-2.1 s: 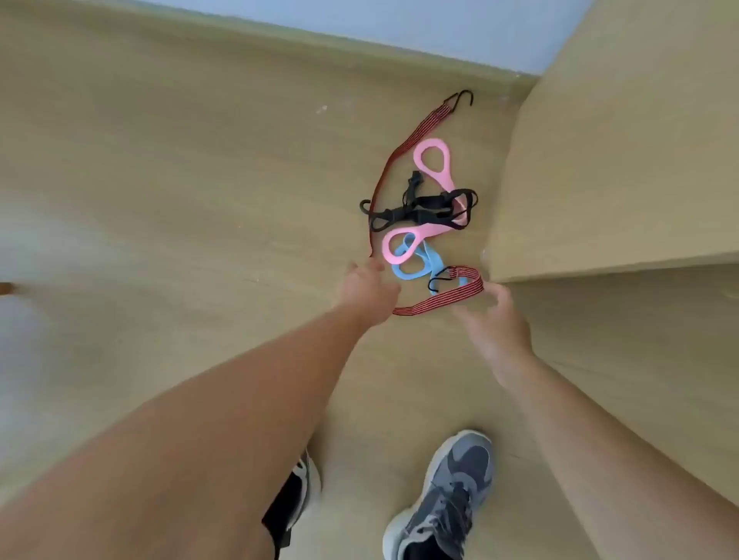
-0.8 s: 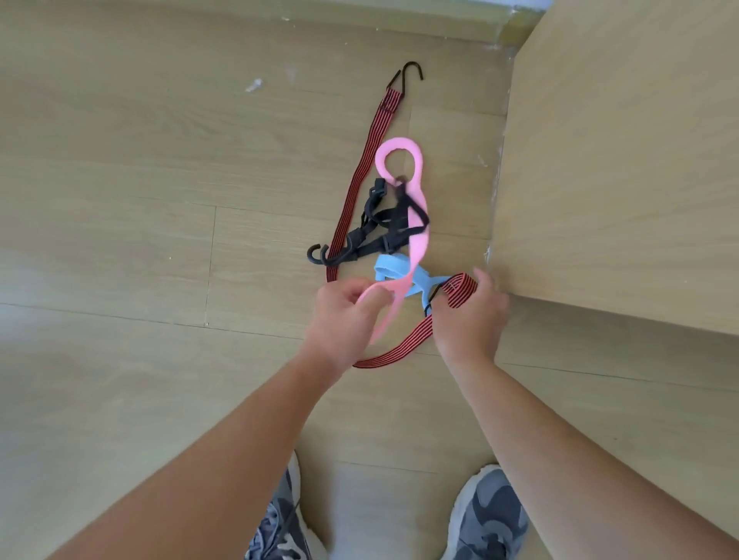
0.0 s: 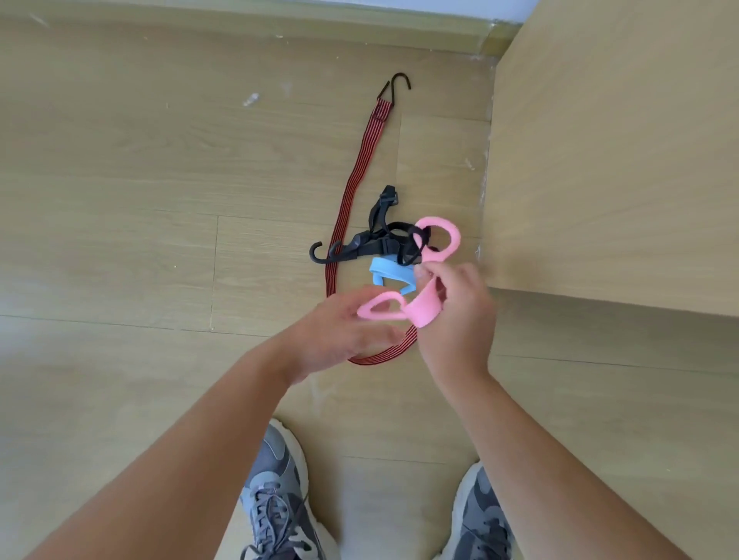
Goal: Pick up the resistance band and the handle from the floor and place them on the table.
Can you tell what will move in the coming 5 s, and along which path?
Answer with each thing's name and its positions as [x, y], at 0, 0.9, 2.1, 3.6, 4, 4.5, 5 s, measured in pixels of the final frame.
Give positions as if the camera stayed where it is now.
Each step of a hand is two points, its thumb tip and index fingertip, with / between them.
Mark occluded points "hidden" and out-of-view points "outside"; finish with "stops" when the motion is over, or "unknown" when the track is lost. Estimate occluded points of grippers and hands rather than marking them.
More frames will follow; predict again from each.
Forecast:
red striped elastic strap with hooks: [338, 231] [338, 231] [338, 231] [338, 231] [338, 231] [326, 272] outside
pink resistance band with loop handles: [424, 303] [356, 256] [399, 275] [340, 322] [171, 296] [268, 259] hidden
blue resistance band with loop handles: [393, 274] [402, 266] [382, 327] [310, 376] [235, 334] [289, 278] [52, 443]
black strap with hooks: [381, 237] [381, 237] [381, 237] [362, 247] [427, 206] [417, 292] outside
left hand: [407, 338]/[411, 311] [331, 290]/[339, 294] [372, 310]/[398, 324] [297, 372]/[325, 366] [177, 333]/[245, 307] [275, 303]/[290, 311] [20, 375]/[15, 453]
right hand: [419, 280]/[426, 268] [410, 272]/[425, 281] [393, 292]/[385, 314] [384, 256]/[378, 232] [423, 214]/[432, 208] [430, 307]/[436, 298] [188, 452]/[226, 431]

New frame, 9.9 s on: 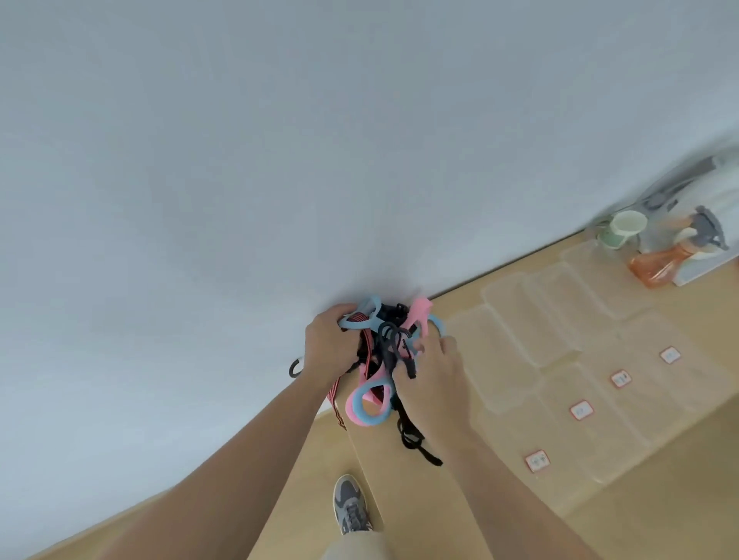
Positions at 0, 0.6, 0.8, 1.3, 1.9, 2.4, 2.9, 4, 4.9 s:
red striped elastic strap with hooks: [365, 352] [354, 357] [361, 370] [330, 350] [378, 318] [391, 333] [418, 323] [324, 303] [374, 274]
pink resistance band with loop handles: [379, 387] [372, 402] [372, 402] [372, 402] [372, 402] [372, 402] [372, 402] [372, 402] [425, 338]
blue resistance band with loop handles: [379, 346] [363, 344] [358, 369] stops
black strap with hooks: [400, 375] [445, 436] stops
left hand: [351, 330]/[361, 308] [366, 370]/[349, 336] [360, 391]/[324, 410] [347, 304]/[362, 321] [365, 405]/[376, 395] [363, 421]/[363, 365] [427, 334]/[437, 262] [329, 324]/[332, 354] [347, 287]/[362, 279]
right hand: [400, 363]/[415, 351] [386, 344]/[383, 356] [399, 344]/[384, 347] [375, 348]/[375, 340] [388, 274]/[383, 293] [420, 286]/[448, 289] [412, 406]/[421, 406] [363, 381]/[362, 375] [390, 351]/[387, 347]

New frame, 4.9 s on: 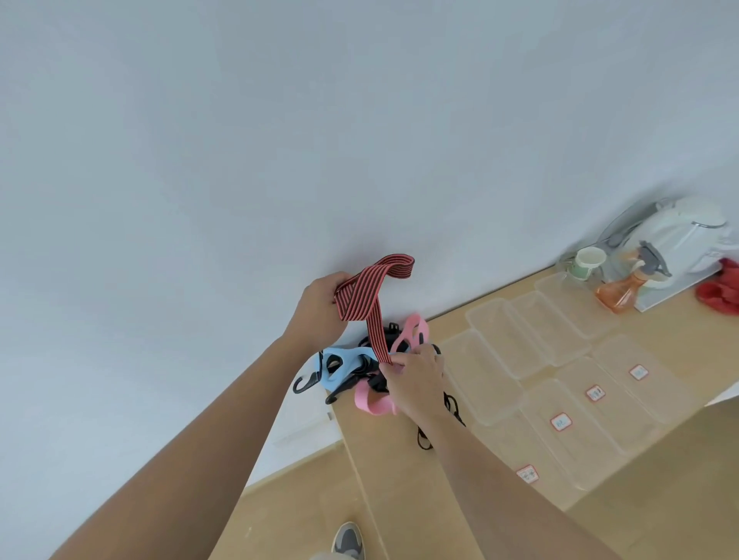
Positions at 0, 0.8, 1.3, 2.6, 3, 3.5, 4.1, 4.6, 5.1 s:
red striped elastic strap with hooks: [369, 291] [356, 293] [370, 311] [380, 352] [423, 364] [610, 474] [692, 477] [596, 423] [576, 399]
pink resistance band with loop handles: [410, 337] [406, 377] stops
left hand: [347, 296]/[359, 293] [350, 294]/[359, 297] [367, 318]/[374, 319] [383, 356]/[386, 366] [399, 356]/[405, 325] [566, 463]/[601, 425] [671, 457]/[699, 441] [613, 453]/[611, 470] [565, 438]/[564, 438]
right hand: [383, 361]/[381, 359] [385, 299]/[378, 308] [403, 303]/[400, 319] [386, 366]/[389, 381] [414, 361]/[400, 357] [569, 429]/[557, 442] [645, 437]/[621, 437] [567, 410]/[561, 413] [563, 401]/[569, 406]

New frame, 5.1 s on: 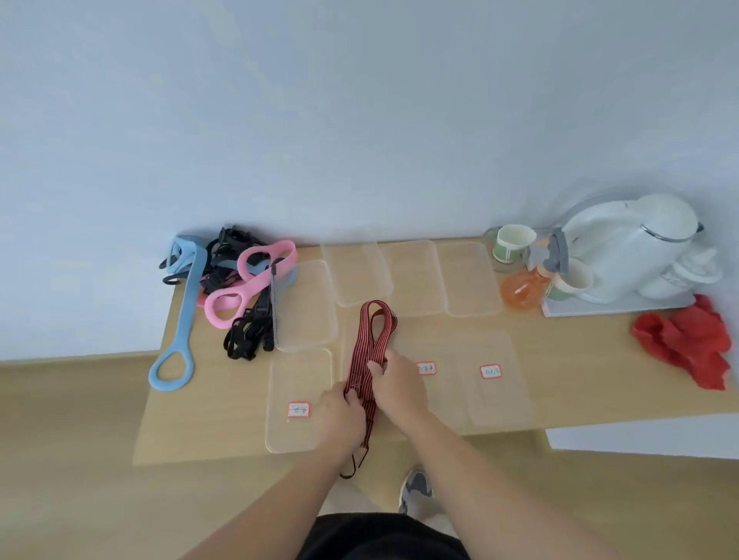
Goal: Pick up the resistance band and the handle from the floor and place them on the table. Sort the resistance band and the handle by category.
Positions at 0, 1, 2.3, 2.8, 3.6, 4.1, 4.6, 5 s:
red striped elastic strap with hooks: [368, 358] [339, 345] [321, 333] stops
black strap with hooks: [254, 324] [254, 324] [251, 320] [233, 267] [268, 233] [269, 235] [248, 231] [270, 221]
black strap with hooks: [231, 249] [231, 249] [231, 249] [231, 249] [238, 242] [220, 214] [215, 192] [231, 198]
left hand: [347, 390]/[355, 392] [314, 365]/[303, 343] [250, 346]/[238, 345] [194, 261]/[204, 267] [225, 244]/[219, 254] [196, 194]/[197, 199] [201, 169]/[191, 172] [192, 170]/[207, 186]
right hand: [371, 360]/[380, 367] [347, 355]/[349, 353] [258, 317]/[252, 309] [221, 276]/[226, 273] [226, 215]/[237, 225] [232, 225]/[238, 229] [200, 230]/[214, 226] [234, 218]/[232, 219]

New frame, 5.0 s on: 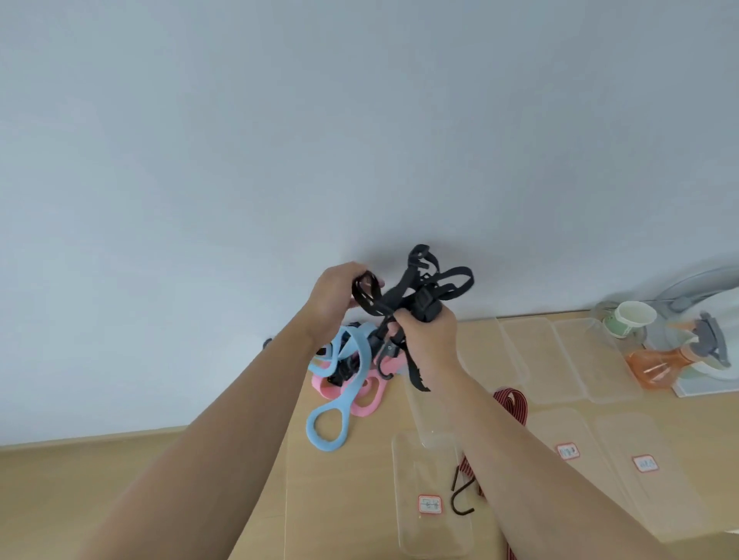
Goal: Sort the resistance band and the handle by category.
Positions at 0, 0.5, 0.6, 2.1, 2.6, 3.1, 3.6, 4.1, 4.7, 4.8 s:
blue resistance band with loop handles: [356, 379] [354, 377] [356, 376] [384, 404] [425, 407] stops
black strap with hooks: [423, 314] [438, 310] [439, 309] [483, 362] [443, 440] [506, 477] [455, 498] [450, 483] [441, 484] [430, 479]
black strap with hooks: [390, 294] [398, 295] [398, 296] [430, 359] [378, 440] [402, 475] [415, 493] [402, 499] [406, 502] [403, 512]
left hand: [362, 271]/[380, 288] [344, 335]/[343, 332] [346, 331]/[345, 329] [369, 370]/[382, 370] [400, 485]/[399, 469] [401, 507]/[402, 500] [434, 520]/[410, 478] [414, 517]/[401, 473] [449, 527]/[415, 464] [443, 532]/[405, 459]
right hand: [399, 317]/[397, 318] [415, 311]/[418, 319] [417, 313]/[421, 321] [453, 374]/[444, 377] [425, 458]/[430, 462] [499, 496]/[508, 498] [465, 526]/[453, 513] [469, 507]/[449, 477] [436, 509]/[435, 491] [426, 498]/[427, 480]

